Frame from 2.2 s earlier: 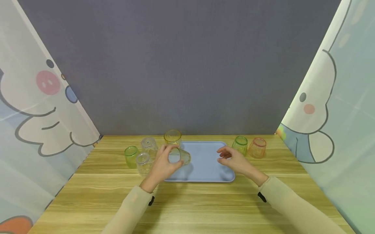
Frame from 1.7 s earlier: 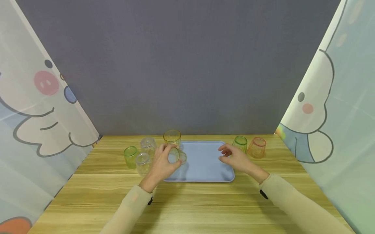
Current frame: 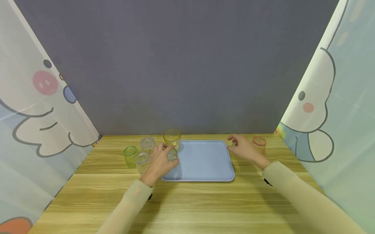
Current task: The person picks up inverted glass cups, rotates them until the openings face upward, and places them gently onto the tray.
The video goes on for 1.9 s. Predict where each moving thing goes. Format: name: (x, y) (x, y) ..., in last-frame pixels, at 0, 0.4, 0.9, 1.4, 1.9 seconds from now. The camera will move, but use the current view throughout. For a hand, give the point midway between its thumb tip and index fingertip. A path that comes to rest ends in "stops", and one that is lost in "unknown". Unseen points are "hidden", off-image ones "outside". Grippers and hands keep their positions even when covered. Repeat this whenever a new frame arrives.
right hand: (229, 145) (231, 143) (233, 141) (236, 142) (237, 141)

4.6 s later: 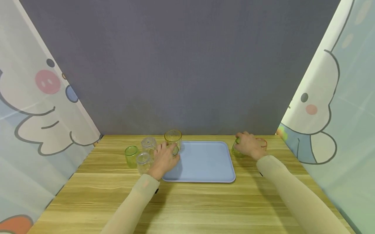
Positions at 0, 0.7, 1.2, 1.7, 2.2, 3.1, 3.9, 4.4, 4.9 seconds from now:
green glass cup: (238, 146) (237, 147) (236, 148) (236, 149) (236, 147) (235, 147) (231, 148) (229, 149) (227, 150)
left hand: (177, 151) (177, 151) (177, 150) (180, 148) (182, 149) (183, 150) (185, 150) (188, 150) (189, 151)

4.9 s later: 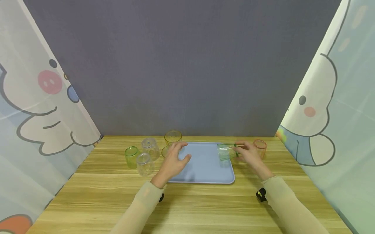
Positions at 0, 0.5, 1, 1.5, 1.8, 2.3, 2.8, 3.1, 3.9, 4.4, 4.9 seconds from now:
green glass cup: (227, 151) (225, 151) (222, 150) (219, 151) (218, 151) (216, 152) (214, 152) (213, 152) (207, 154) (205, 154) (203, 156)
left hand: (189, 152) (190, 152) (192, 152) (191, 150) (190, 150) (191, 149) (193, 150) (194, 150) (196, 151) stops
right hand: (236, 147) (235, 146) (231, 147) (229, 148) (227, 148) (225, 149) (223, 149) (221, 150) (216, 151) (213, 152) (210, 153)

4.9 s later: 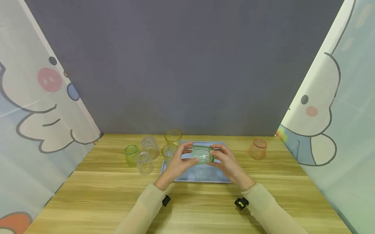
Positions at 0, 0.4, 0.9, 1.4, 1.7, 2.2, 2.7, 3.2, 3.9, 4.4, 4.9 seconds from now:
green glass cup: (203, 155) (202, 155) (203, 156) (202, 157) (202, 157) (202, 155) (201, 153) (198, 150) (196, 148) (195, 145) (195, 144)
left hand: (196, 152) (195, 152) (196, 153) (196, 154) (196, 154) (196, 152) (195, 151) (196, 150) (196, 148) (196, 145) (197, 144)
right hand: (210, 152) (210, 152) (211, 154) (211, 154) (211, 155) (213, 153) (216, 153) (221, 151) (229, 150) (234, 149) (240, 146)

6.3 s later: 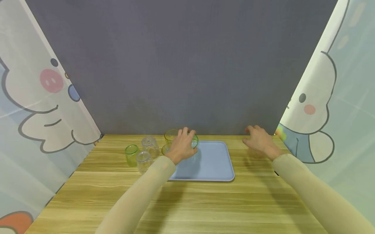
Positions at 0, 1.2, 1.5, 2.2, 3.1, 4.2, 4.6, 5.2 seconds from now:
pinkish orange glass cup: (255, 149) (255, 149) (256, 148) (254, 146) (254, 145) (254, 145) (251, 145) (247, 146)
right hand: (248, 136) (256, 137) (257, 139) (256, 142) (256, 142) (255, 142) (253, 144) (248, 143)

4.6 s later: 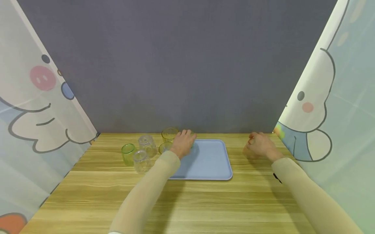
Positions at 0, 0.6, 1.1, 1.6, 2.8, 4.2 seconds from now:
pinkish orange glass cup: (250, 146) (246, 147) (240, 148) (235, 149) (225, 150) (208, 154)
left hand: (192, 142) (191, 144) (192, 145) (191, 147) (194, 154) (198, 157)
right hand: (251, 143) (246, 142) (241, 143) (237, 144) (227, 145) (216, 148)

